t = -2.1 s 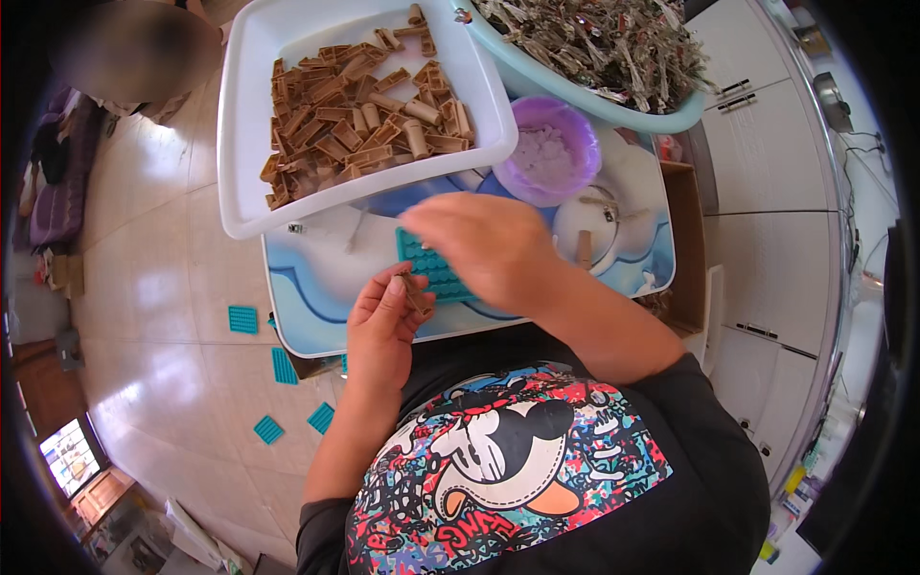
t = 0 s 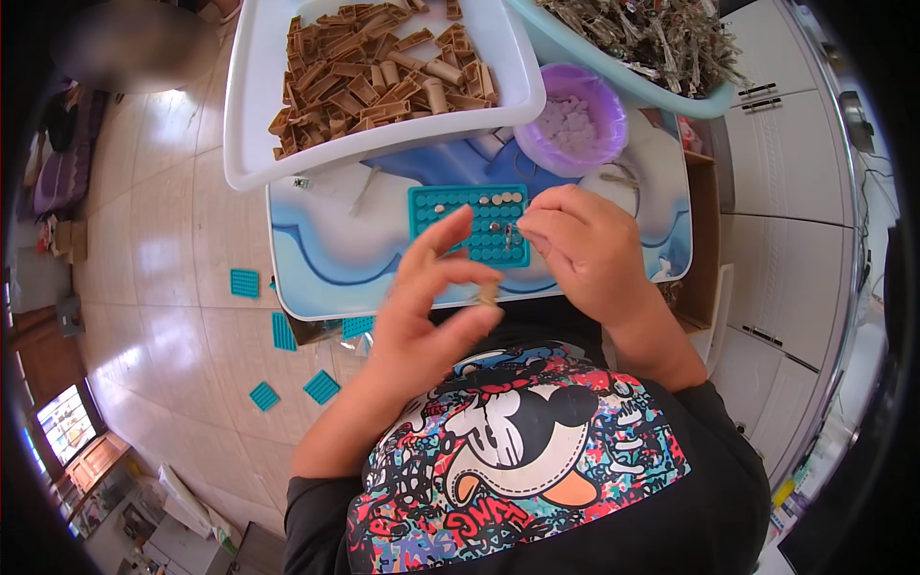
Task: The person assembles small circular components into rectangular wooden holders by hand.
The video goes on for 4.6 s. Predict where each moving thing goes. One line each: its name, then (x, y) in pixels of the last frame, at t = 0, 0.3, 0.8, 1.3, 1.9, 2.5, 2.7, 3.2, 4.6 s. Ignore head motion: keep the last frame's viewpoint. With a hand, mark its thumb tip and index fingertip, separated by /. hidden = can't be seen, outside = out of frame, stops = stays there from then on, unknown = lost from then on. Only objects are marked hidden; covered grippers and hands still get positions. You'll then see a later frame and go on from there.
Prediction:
brown half-shell holder: (487, 292) (473, 279) (472, 283) (470, 282) (452, 263) (412, 241) (423, 244) (432, 250) (452, 273)
LED wire bundle with circuit board: (510, 239) (470, 353) (476, 334) (473, 325) (465, 316) (473, 293) (470, 303) hidden (468, 322)
left hand: (495, 302)/(491, 265) (450, 263)/(476, 241) (450, 262)/(480, 243) (447, 259)/(477, 240) (436, 250)/(452, 236) (385, 239)/(394, 219) (400, 240)/(408, 220) (416, 243)/(418, 225) (441, 256)/(452, 243)
right hand: (535, 240)/(533, 228) (494, 272)/(491, 260) (501, 261)/(484, 253) (496, 263)/(494, 258) (473, 285)/(475, 265) (496, 264)/(491, 249) (494, 289)/(488, 269) (468, 278)/(476, 256) (528, 226)/(529, 215)

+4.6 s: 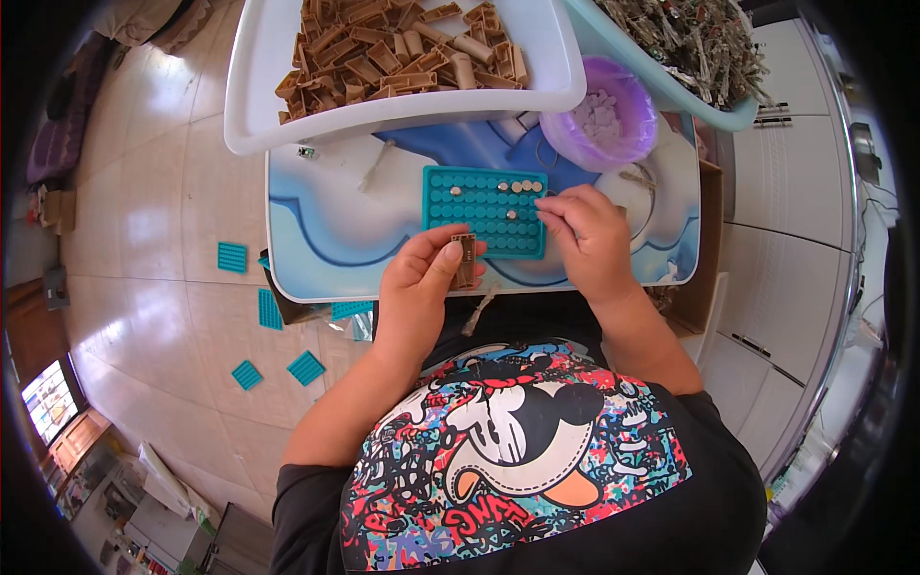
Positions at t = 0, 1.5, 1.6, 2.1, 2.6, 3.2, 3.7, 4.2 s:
brown half-shell holder: (463, 260) (451, 251) (451, 253) (448, 248) (452, 249) (452, 248) (451, 253) (430, 253)
silver button battery: (512, 214) (447, 228) (446, 234) (447, 235) (452, 237) (452, 237) hidden hidden
silver button battery: (503, 185) hidden hidden (499, 184) (475, 210) (468, 213) (446, 234) hidden
left hand: (454, 242)/(464, 229) (436, 233)/(449, 217) (436, 233)/(449, 217) (434, 231)/(447, 217) (440, 231)/(452, 215) (440, 231)/(452, 215) (440, 233)/(452, 220) (418, 231)/(433, 222)
right hand: (545, 217)/(548, 206) (464, 232)/(472, 221) (463, 240)/(469, 230) (512, 197)/(517, 184) (487, 210)/(495, 204) (484, 216)/(488, 207) (464, 242)/(467, 234) (541, 247)/(539, 216)

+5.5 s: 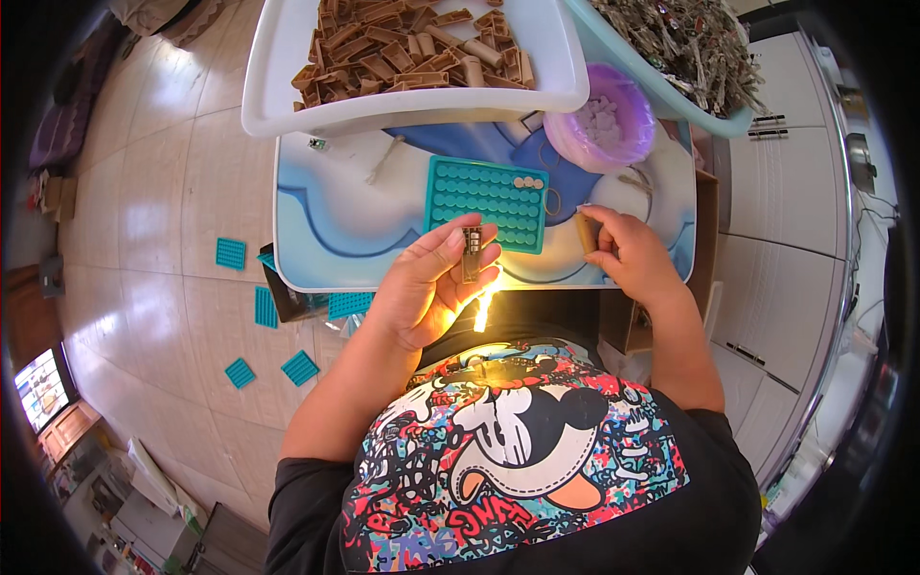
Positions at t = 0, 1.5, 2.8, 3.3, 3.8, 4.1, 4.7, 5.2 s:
brown half-shell holder: (471, 253) (480, 258) (504, 248) (479, 248) (469, 248) (475, 251) stops
brown half-shell cover: (586, 236) (485, 256) (507, 246) (482, 246) (472, 247) (479, 251) stops
LED wire bundle with circuit board: (483, 309) (484, 318) (487, 281) (490, 313) (475, 311) (479, 313) (484, 310) (492, 302)
small clear plastic tab: hidden hidden hidden hidden hidden (612, 110) (630, 106) (520, 222)
left hand: (455, 233)/(474, 219) (466, 233)/(495, 222) (498, 257)/(496, 250) (466, 232)/(493, 220) (454, 229)/(476, 213) (462, 228)/(485, 218) stops
right hand: (592, 262)/(586, 213) (492, 289)/(498, 227) (524, 240)/(516, 231) (603, 106)/(604, 99) (596, 111)/(591, 102) (619, 105)/(611, 101) (630, 104)/(627, 104) (528, 227)/(533, 217)

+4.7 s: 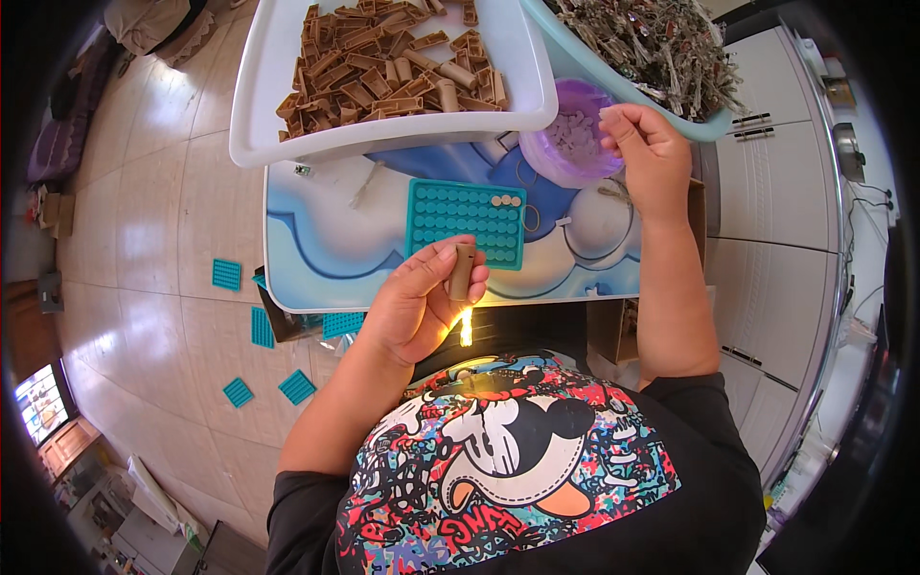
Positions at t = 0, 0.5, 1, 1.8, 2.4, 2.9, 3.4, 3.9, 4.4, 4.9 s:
brown half-shell holder: (460, 272) (459, 271) (462, 271) (463, 271) (470, 274) (470, 275) (588, 289) hidden hidden hidden
brown half-shell cover: (463, 272) (462, 271) (465, 271) (465, 271) (473, 273) (473, 275) (591, 288) hidden hidden hidden
LED wire bundle with circuit board: (466, 326) (474, 319) (475, 321) (479, 326) (480, 327) (480, 330) (566, 354) hidden hidden hidden
LED wire bundle with circuit board: (364, 185) (364, 185) (364, 185) (364, 185) (364, 185) (364, 185) (364, 185) (378, 177) (366, 167) (649, 321)
small clear plastic tab: (604, 118) (496, 240) (475, 257) (479, 255) (482, 260) (480, 261) hidden hidden hidden hidden
left hand: (443, 250)/(468, 239) (445, 249)/(466, 240) (445, 247)/(469, 238) (444, 246)/(476, 241) (451, 249)/(479, 241) (453, 251)/(479, 243) (469, 251)/(472, 259) (368, 196)/(362, 198) (360, 178)/(343, 181) (602, 362)/(619, 346)
right hand: (603, 116)/(601, 116) (503, 244)/(508, 235) (484, 262)/(490, 253) (486, 266)/(491, 244) (493, 260)/(498, 251) (491, 263)/(496, 257) (625, 277)/(596, 258) (678, 263)/(682, 255) (621, 297)/(617, 283) (643, 357)/(631, 339)

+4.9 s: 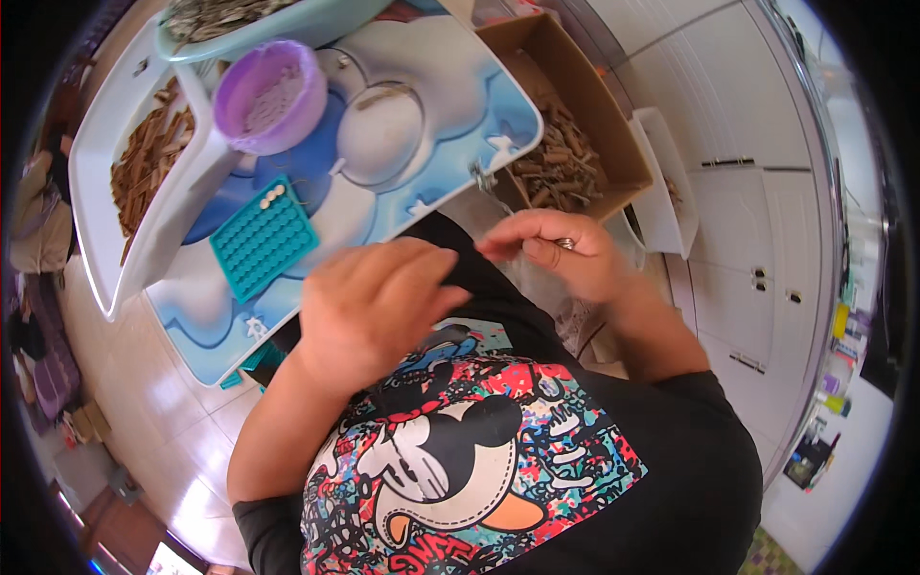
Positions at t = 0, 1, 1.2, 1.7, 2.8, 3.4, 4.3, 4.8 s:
LED wire bundle with circuit board: (381, 96) (381, 96) (381, 96) (381, 96) (406, 96) (370, 341) (308, 278) (361, 322)
left hand: (445, 288)/(439, 259) (372, 280)/(370, 275) (378, 278)/(375, 273) (376, 279)/(373, 273) (311, 287)/(335, 278) (338, 272)/(366, 259) (333, 299)/(318, 273) (123, 186)/(123, 193)
right hand: (531, 243)/(501, 230) (547, 281)/(543, 279) (546, 268)/(541, 267) (561, 274)/(558, 282) (424, 102)/(424, 90) (404, 319)/(398, 312) (318, 258)/(313, 249) (326, 229)/(335, 232)

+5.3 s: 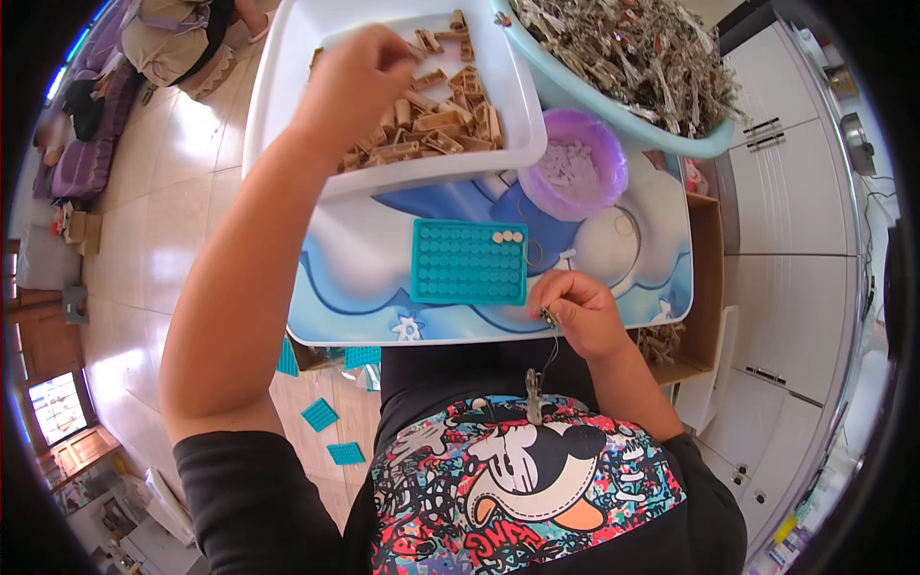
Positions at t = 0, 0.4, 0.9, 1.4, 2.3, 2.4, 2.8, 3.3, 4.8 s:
LED wire bundle with circuit board: (533, 395) (491, 385) (458, 390) (463, 383) (485, 365) (484, 365) (466, 369) (459, 371) (459, 357)
brown half-shell holder: hidden (467, 284) (479, 322) (477, 327) (439, 296) (440, 299) (448, 304) (454, 309) (455, 299)
silver button battery: (497, 237) (497, 237) (497, 237) (497, 237) (497, 237) (497, 237) (497, 237) (497, 237) (457, 291)
silver button battery: (507, 234) (507, 234) (507, 234) (507, 234) (507, 234) (507, 234) (507, 234) (507, 234) (484, 262)
left hand: (409, 67)/(402, 52) (445, 258)/(470, 245) (452, 294)/(487, 282) (464, 304)/(481, 287) (428, 289)/(429, 262) (425, 287)/(430, 263) (437, 293)/(443, 273) (443, 293)/(456, 277) (441, 281)/(455, 269)
right hand: (551, 306)/(545, 306) (526, 300)/(526, 295) (490, 305)/(492, 299) (486, 312)/(487, 299) (474, 336)/(484, 279) (474, 335)/(479, 297) (469, 341)/(459, 327) (472, 325)/(463, 314) (495, 265)/(501, 260)

